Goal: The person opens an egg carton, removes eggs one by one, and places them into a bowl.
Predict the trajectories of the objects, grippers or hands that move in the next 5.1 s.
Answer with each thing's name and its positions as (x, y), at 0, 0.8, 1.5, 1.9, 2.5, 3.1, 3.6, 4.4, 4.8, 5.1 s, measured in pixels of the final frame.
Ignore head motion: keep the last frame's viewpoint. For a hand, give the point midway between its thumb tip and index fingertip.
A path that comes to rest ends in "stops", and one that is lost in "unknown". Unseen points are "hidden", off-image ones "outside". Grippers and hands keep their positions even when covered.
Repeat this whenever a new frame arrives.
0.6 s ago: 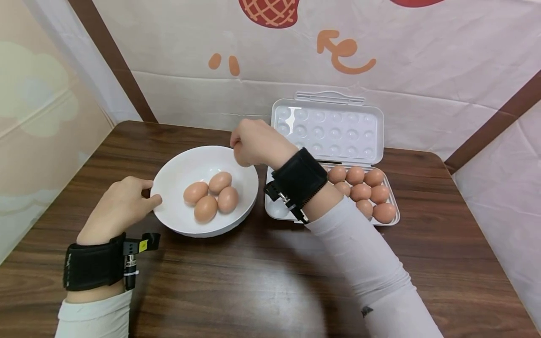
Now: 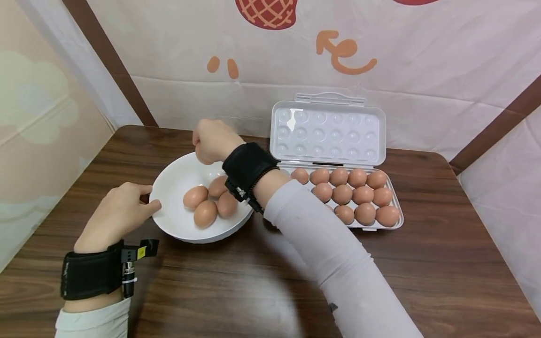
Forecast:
brown egg: (203, 156) (201, 174) (206, 180) stops
brown egg: (299, 177) (299, 177) (299, 177) (299, 177) (299, 177) (297, 176) (297, 176) (281, 159) (252, 152) (229, 156)
right hand: (191, 150) (192, 173) (200, 180) (203, 162) (255, 151) (288, 175) (289, 176) (271, 158) (242, 152) (221, 155)

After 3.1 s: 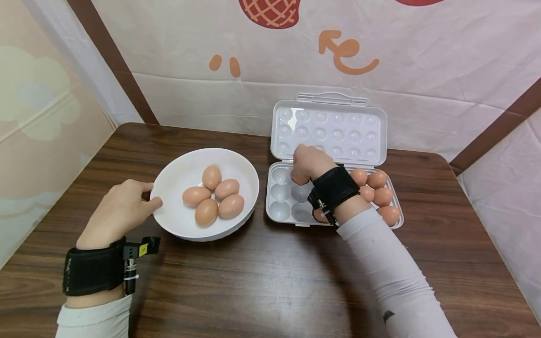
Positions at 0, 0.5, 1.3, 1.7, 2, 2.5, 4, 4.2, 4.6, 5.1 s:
brown egg: (298, 176) (299, 176) (283, 159) (254, 152) (232, 156) (221, 170) (226, 181) stops
right hand: (290, 175) (291, 175) (273, 158) (244, 151) (223, 154) (213, 166) (213, 175) (214, 175) (223, 161) (259, 159)

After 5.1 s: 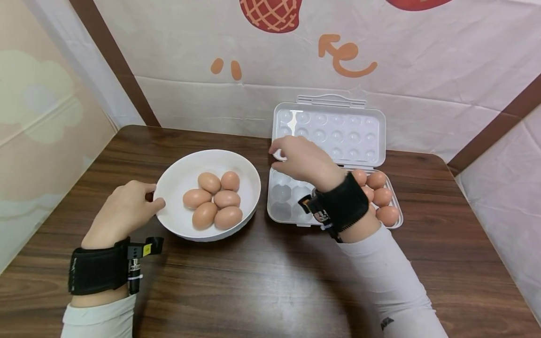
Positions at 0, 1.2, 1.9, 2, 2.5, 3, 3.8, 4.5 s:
brown egg: hidden (321, 212) (320, 209) (320, 206) (311, 190) (270, 166) (214, 159) (214, 177)
right hand: (261, 160) (314, 215) (314, 209) (311, 207) (301, 192) (258, 166) (204, 167) unknown

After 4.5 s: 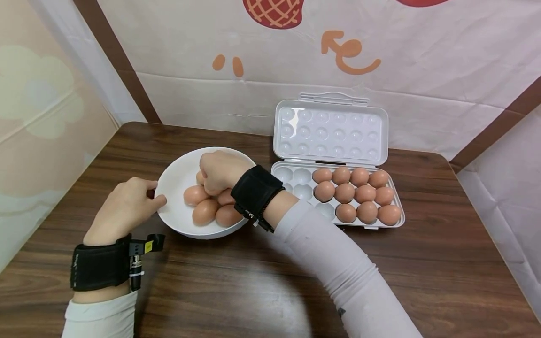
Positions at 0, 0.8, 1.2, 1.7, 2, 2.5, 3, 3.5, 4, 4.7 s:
brown egg: (214, 174) (213, 195) stops
brown egg: (325, 191) (325, 191) (325, 191) (325, 191) (325, 191) (325, 191) (323, 192) (319, 190) (308, 170) (232, 141)

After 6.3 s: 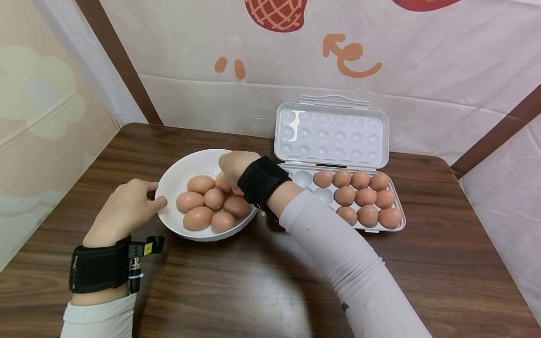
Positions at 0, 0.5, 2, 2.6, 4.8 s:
brown egg: (323, 178) (323, 178) (321, 178) (317, 169) (219, 191)
right hand: (225, 184) (221, 171) (311, 176) (307, 169) (204, 193)

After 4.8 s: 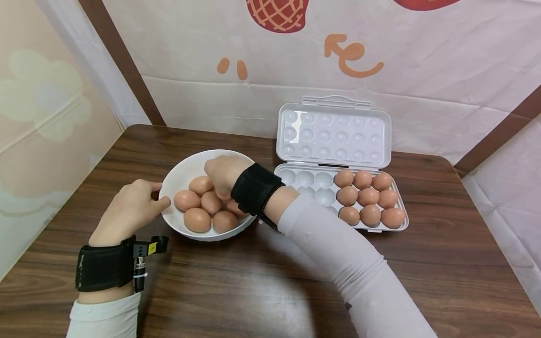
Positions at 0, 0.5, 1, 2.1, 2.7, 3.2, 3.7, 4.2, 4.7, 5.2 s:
brown egg: (349, 216) (349, 216) (349, 216) (349, 216) (347, 214) (345, 212) (358, 193) (352, 180) (310, 163) (226, 158)

